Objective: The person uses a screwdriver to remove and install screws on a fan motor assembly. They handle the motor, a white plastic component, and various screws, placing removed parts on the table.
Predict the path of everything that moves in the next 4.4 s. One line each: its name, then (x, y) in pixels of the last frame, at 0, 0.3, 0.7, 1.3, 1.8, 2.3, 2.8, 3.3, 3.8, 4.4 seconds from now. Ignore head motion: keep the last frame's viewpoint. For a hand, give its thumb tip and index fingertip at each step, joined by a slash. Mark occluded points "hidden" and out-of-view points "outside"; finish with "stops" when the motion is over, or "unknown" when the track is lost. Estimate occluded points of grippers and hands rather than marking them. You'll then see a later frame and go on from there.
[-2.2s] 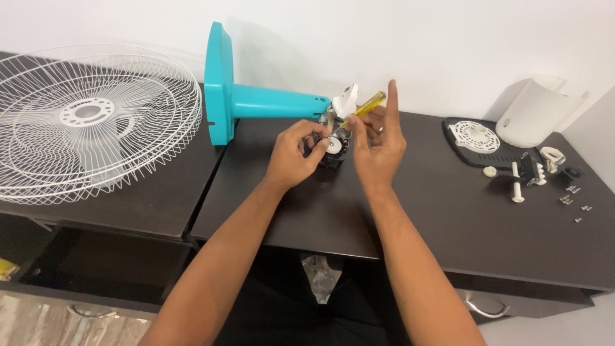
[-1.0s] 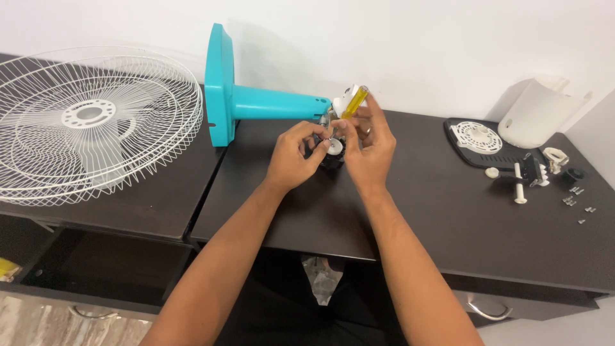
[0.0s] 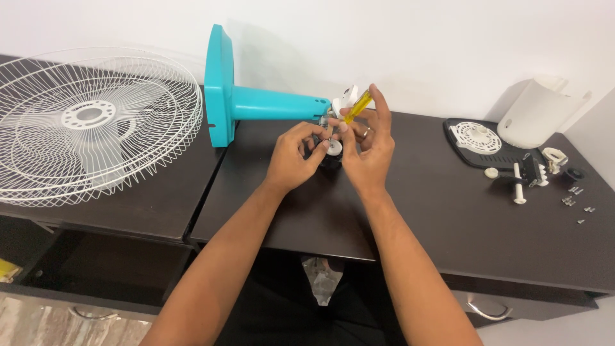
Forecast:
yellow-handled screwdriver: (357, 109) (359, 110) (361, 109) (368, 139) (346, 150) (345, 149) (345, 146) stops
right hand: (343, 123)/(376, 84) (345, 122)/(379, 86) (347, 121)/(383, 84) (356, 124)/(356, 133) (341, 148)/(338, 138) (338, 148)/(336, 137) (330, 140)/(332, 138) (330, 140)/(333, 139) (333, 138)/(335, 140) (337, 139)/(335, 139)

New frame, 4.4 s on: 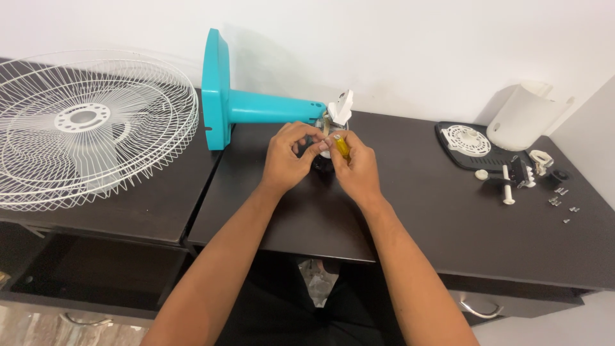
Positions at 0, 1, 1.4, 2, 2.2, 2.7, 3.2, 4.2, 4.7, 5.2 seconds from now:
yellow-handled screwdriver: (342, 147) (423, 166) (554, 200) (551, 192) (566, 187) (564, 182) (553, 204) (460, 191) (402, 109) (419, 104)
fan motor assembly: (332, 134) (366, 144) (366, 144) (366, 144) (366, 144) (366, 144) (366, 144) (366, 144) (356, 128) (361, 125)
small metal screw: (326, 142) hidden hidden hidden (559, 185) stops
left hand: (326, 144)/(323, 137) (396, 161)/(393, 157) (512, 210)/(525, 197) (526, 199)/(551, 171) (515, 198)/(542, 168) (515, 193)/(539, 174) (534, 192)/(540, 188) (350, 115)/(349, 116) (352, 152)/(342, 134) (340, 142)/(345, 127)
right hand: (331, 142)/(330, 142) (417, 169)/(420, 155) (545, 197)/(558, 195) (546, 194)/(555, 199) (560, 181)/(564, 190) (563, 172)/(562, 180) (550, 186)/(549, 192) (457, 193)/(460, 183) (394, 104)/(391, 106) (418, 107)/(399, 113)

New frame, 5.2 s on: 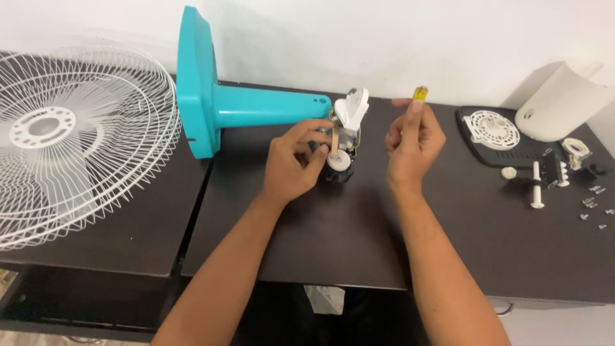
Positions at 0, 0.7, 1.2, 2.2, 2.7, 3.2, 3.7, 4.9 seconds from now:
yellow-handled screwdriver: (418, 100) (399, 123) (383, 123) (371, 123) (368, 121) (368, 123) (356, 124) (352, 128)
fan motor assembly: (341, 144) (339, 149) (339, 147) (337, 148) (333, 151) stops
left hand: (325, 147)/(329, 129) (349, 159)/(330, 139) (352, 182)/(331, 151) (355, 180)/(327, 154) (353, 179)/(332, 156) (350, 180)/(330, 154) (354, 180)/(327, 149) (354, 188)/(320, 114)
right hand: (417, 104)/(394, 109) (400, 110)/(407, 108) (376, 115)/(391, 102) (360, 120)/(375, 105) (357, 119)/(381, 85) (357, 123)/(380, 88) (344, 130)/(366, 94) (336, 133)/(354, 102)

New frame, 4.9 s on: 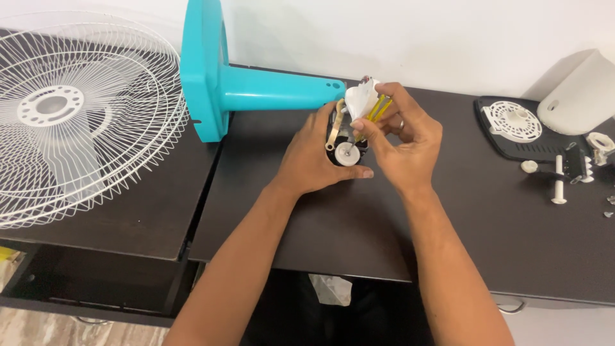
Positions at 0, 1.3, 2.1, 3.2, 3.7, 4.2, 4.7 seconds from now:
right hand: (356, 119)/(376, 86) (351, 118)/(368, 87) (367, 110)/(373, 87) (366, 113)/(377, 86) (362, 115)/(376, 88) (357, 116)/(373, 94) (365, 115)/(375, 93)

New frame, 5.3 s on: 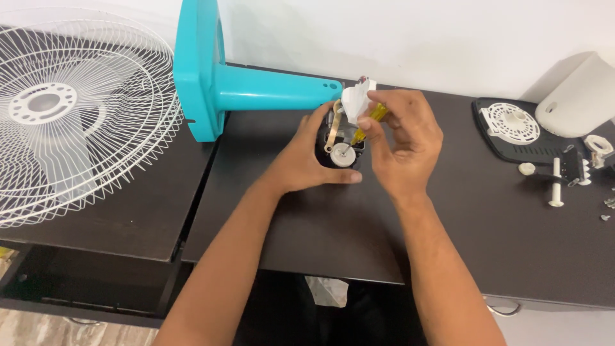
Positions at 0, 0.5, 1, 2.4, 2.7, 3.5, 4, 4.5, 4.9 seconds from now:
yellow-handled screwdriver: (371, 120) (373, 117) (372, 116) (375, 109) (370, 113) (366, 112) (361, 118) (359, 116) (354, 124)
left hand: (357, 180)/(333, 100) (353, 168)/(333, 102) (350, 175)/(340, 136) (347, 168)/(330, 152) (346, 170)/(329, 152) (345, 165)/(324, 147) (342, 159)/(325, 140) (345, 167)/(332, 149) (344, 168)/(328, 150)
right hand: (363, 113)/(372, 91) (372, 109)/(384, 87) (360, 112)/(379, 89) (371, 103)/(390, 75) (365, 107)/(383, 81) (360, 112)/(383, 84) (358, 112)/(375, 91) (352, 114)/(369, 86) (349, 116)/(359, 95)

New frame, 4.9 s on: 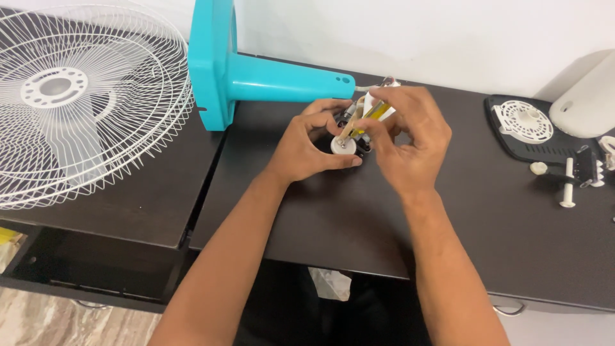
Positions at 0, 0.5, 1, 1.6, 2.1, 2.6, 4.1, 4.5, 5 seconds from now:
yellow-handled screwdriver: (371, 119) (371, 115) (385, 108) (383, 104) (375, 103) (373, 104) (371, 105) (364, 93) (382, 104)
left hand: (356, 164)/(340, 145) (356, 174)/(343, 142) (357, 161)/(350, 136) (356, 161)/(347, 134) (358, 161)/(348, 135) (358, 162)/(347, 136) (363, 159)/(344, 136) (362, 160)/(323, 81) (361, 157)/(341, 127)
right hand: (366, 111)/(377, 89) (368, 109)/(378, 85) (387, 93)/(397, 73) (386, 87)/(392, 65) (381, 72)/(380, 58) (367, 82)/(382, 74) (368, 92)/(382, 78) (361, 94)/(372, 85) (388, 86)/(411, 74)

